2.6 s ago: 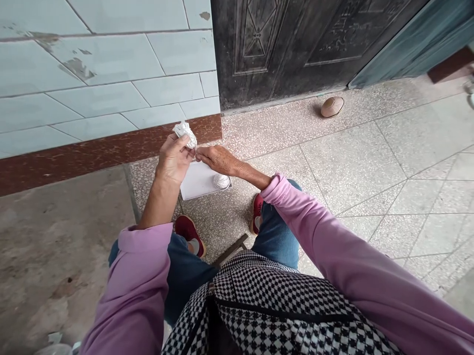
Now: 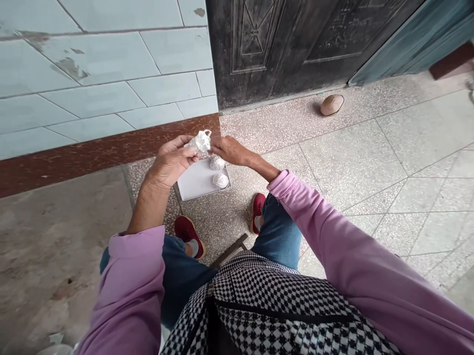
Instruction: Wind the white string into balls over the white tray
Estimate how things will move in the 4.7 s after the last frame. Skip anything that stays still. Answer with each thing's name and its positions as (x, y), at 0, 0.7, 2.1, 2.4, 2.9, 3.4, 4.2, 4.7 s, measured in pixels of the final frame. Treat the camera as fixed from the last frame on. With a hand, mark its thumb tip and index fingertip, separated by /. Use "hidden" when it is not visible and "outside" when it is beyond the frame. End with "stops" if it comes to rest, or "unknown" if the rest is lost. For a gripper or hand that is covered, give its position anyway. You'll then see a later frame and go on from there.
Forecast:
white string bundle: (201, 142) (201, 144) (212, 156) (195, 137) (188, 140) (198, 137) (199, 147) (190, 144)
left hand: (198, 146)/(191, 141) (199, 144)/(188, 140) (209, 154)/(201, 151) (190, 136)/(176, 141) (181, 136)/(170, 143) (193, 136)/(178, 141) (192, 137)/(182, 141) (199, 140)/(189, 146)
right hand: (209, 147)/(212, 157) (206, 143)/(211, 154) (194, 130)/(208, 144) (199, 144)/(206, 153) (184, 157)/(196, 167) (192, 138)/(206, 149) (201, 138)/(208, 146) (195, 144)/(199, 149)

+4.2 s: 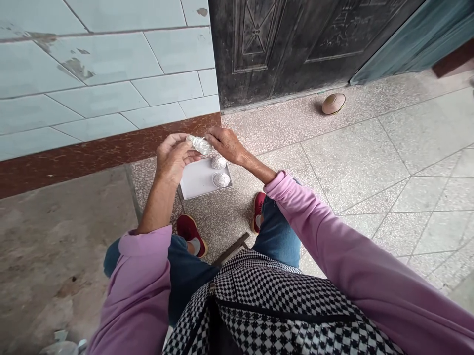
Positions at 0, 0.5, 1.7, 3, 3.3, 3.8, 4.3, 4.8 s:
white string bundle: (201, 146) (192, 143) (204, 148) (198, 140) (190, 139) (192, 132) (205, 153) (191, 141)
left hand: (195, 136)/(184, 139) (201, 139)/(191, 145) (202, 151)/(203, 141) (200, 142)/(188, 135) (197, 142)/(176, 138) (196, 141)/(186, 134) (210, 158)/(204, 147) (197, 146)/(182, 140)
right hand: (203, 137)/(210, 144) (197, 143)/(201, 148) (208, 119)/(220, 130) (196, 137)/(208, 147) (194, 152)/(202, 161) (197, 144)/(207, 153) (196, 132)/(218, 143) (190, 153)/(202, 162)

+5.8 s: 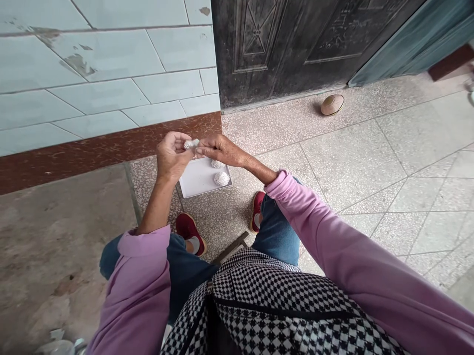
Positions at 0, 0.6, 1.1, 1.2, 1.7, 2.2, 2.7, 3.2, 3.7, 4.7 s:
white string bundle: (192, 145) (192, 134) (208, 147) (199, 139) (201, 143) (213, 148) (178, 134) (204, 149) (209, 150) (202, 150)
white string ball: (221, 178) (221, 178) (221, 178) (221, 178) (221, 178) (221, 178) (221, 178) (221, 178) (221, 178) (204, 186)
left hand: (201, 145)/(185, 140) (189, 139)/(176, 136) (202, 151)/(189, 135) (194, 145)/(181, 130) (197, 148)/(191, 140) (213, 154)/(208, 149) (186, 138)/(176, 132) (204, 159)/(204, 152) (211, 157)/(202, 135) (208, 152)/(198, 145)
right hand: (187, 149)/(201, 159) (189, 155)/(201, 162) (197, 130)/(214, 141) (196, 138)/(211, 146) (200, 127)/(213, 135) (203, 130)/(213, 136) (189, 134)/(202, 149) (195, 141)/(208, 147) (186, 133)/(212, 139) (194, 142)/(211, 148)

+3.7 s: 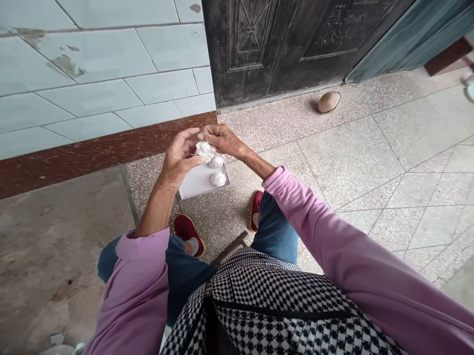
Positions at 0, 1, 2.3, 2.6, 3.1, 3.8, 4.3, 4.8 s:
white string bundle: (205, 151) (198, 151) (185, 139) (185, 141) (204, 151) (181, 142) (199, 148) (185, 145)
white string ball: (218, 179) (200, 187) (197, 171) (198, 174) (194, 173) (201, 170) stops
left hand: (207, 158)/(197, 136) (204, 153)/(194, 146) (186, 144)/(176, 135) (193, 143)/(176, 136) (202, 154)/(196, 143) (188, 143)/(172, 138) (198, 151)/(190, 141) (192, 146)/(177, 142)
right hand: (181, 134)/(207, 140) (189, 143)/(207, 149) (192, 148)/(202, 154) (181, 153)/(198, 160) (183, 126)/(209, 137) (176, 158)/(195, 167) (184, 129)/(207, 141) (180, 153)/(198, 161)

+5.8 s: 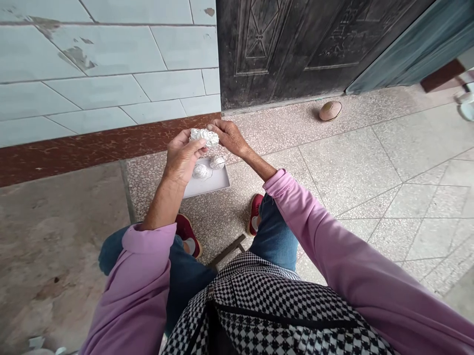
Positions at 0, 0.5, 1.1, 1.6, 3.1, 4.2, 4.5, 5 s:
white string bundle: (204, 137) (196, 147) (185, 134) (198, 141) (214, 142) (160, 119) (173, 123) (181, 125)
left hand: (206, 139)/(196, 134) (208, 151)/(200, 139) (189, 141)/(182, 130) (203, 147)/(197, 135) (220, 155)/(215, 135) (165, 121)/(151, 115) (185, 134)/(174, 120) (180, 125)/(173, 120)
right hand: (195, 116)/(215, 134) (199, 114)/(211, 133) (196, 136)/(212, 147) (197, 160)/(208, 169) (214, 125)/(223, 136) (173, 149)/(188, 159) (168, 124)/(187, 139) (189, 131)/(197, 143)

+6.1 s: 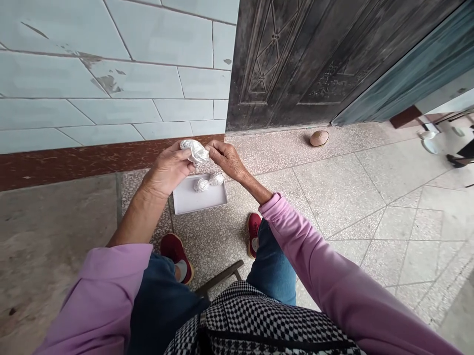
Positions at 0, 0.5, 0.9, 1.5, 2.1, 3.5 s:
white string bundle: (195, 151) (189, 150) (191, 150) (194, 153) (190, 148) (163, 136)
left hand: (195, 151)/(189, 147) (202, 160)/(192, 149) (192, 150)/(188, 142) (202, 159)/(196, 149) (196, 153)/(178, 145) (172, 144)/(152, 140)
right hand: (198, 145)/(209, 159) (186, 151)/(203, 164) (189, 156)/(204, 168) (197, 140)/(210, 156) (190, 167)/(200, 176) (202, 190)/(205, 197)

